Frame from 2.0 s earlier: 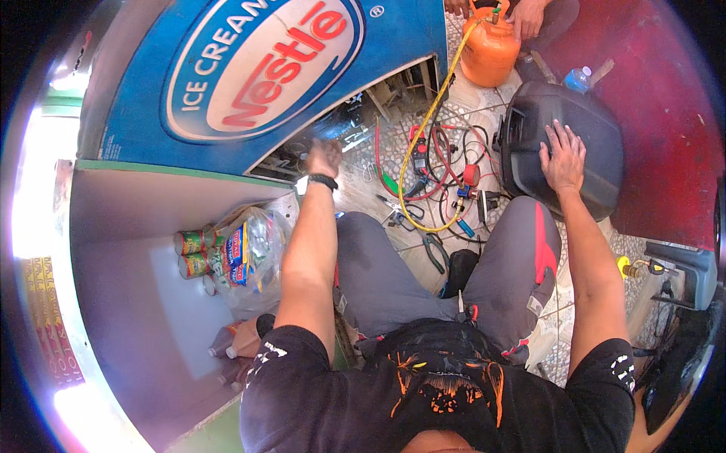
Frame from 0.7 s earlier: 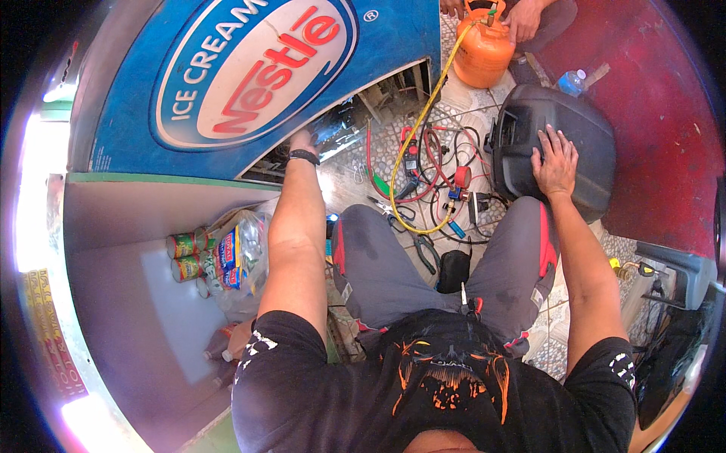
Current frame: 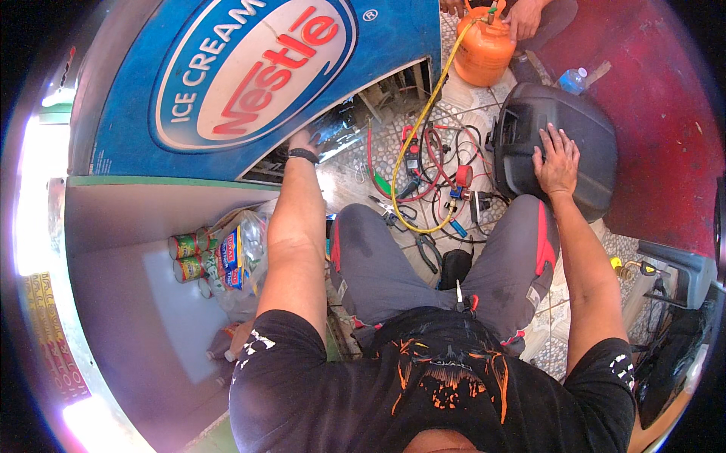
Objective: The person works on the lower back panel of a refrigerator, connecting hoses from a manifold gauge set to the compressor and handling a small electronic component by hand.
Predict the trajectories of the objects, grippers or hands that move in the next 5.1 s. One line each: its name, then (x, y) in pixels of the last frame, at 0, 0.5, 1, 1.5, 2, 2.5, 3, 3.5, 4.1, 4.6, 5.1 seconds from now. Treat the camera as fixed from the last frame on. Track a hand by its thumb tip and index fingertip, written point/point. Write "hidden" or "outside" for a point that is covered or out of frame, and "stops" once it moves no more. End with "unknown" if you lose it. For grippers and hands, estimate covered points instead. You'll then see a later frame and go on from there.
left hand: (302, 119)/(308, 120) (305, 118)/(311, 119) (302, 118)/(310, 120) (304, 119)/(310, 120) (300, 124)/(306, 124) (302, 120)/(307, 120) (341, 192)/(339, 192) (333, 186)/(331, 181) (362, 126)/(371, 129) (374, 123)/(376, 124) (378, 124)/(380, 125)

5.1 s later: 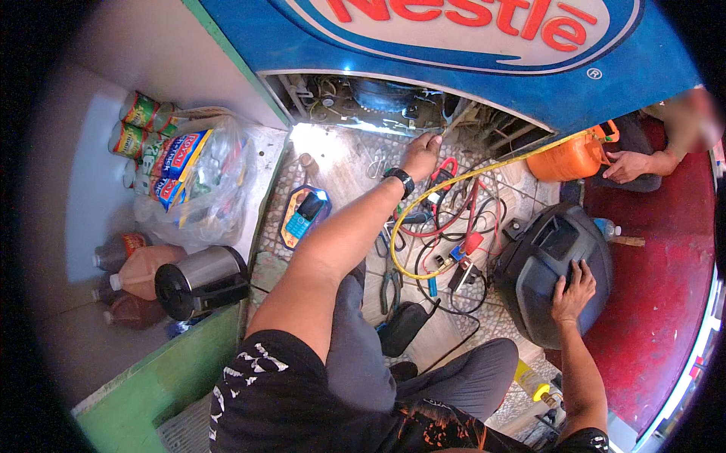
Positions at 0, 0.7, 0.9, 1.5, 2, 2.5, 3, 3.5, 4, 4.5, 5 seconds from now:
left hand: (438, 137)/(435, 139) (452, 119)/(443, 108) (453, 120)/(444, 109) (449, 121)/(440, 111) (445, 123)/(438, 113) (440, 131)/(434, 125) (433, 140)/(429, 134) (419, 144)/(420, 141) (417, 148)/(417, 148) stops

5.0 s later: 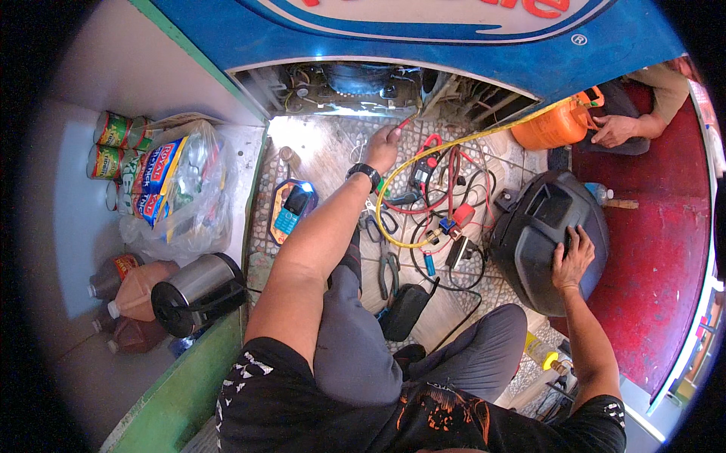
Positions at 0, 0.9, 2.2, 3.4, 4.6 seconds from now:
left hand: (398, 130)/(397, 130) (397, 131)/(397, 130) (398, 131)/(396, 128) (299, 88)/(301, 85) (305, 82)/(303, 75)

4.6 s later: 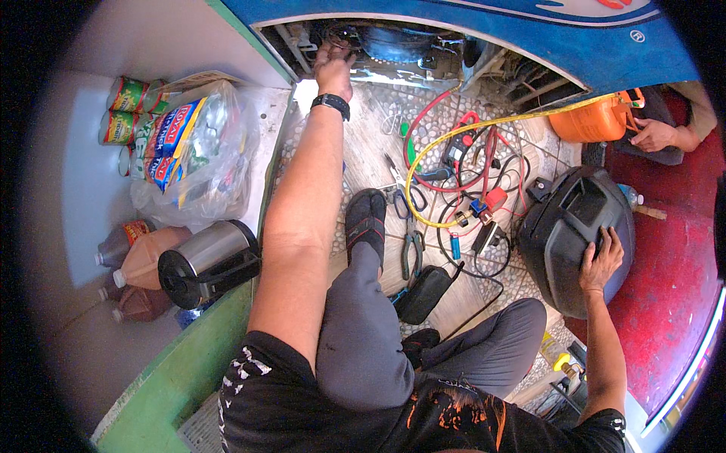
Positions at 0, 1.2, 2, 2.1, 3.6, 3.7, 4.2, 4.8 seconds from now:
left hand: (339, 45)/(336, 39) (341, 47)/(338, 38) (342, 47)/(334, 39) (342, 47)/(334, 39) (391, 34)/(399, 39) (393, 34)/(398, 35) (404, 34)/(408, 26) (397, 34)/(401, 26)

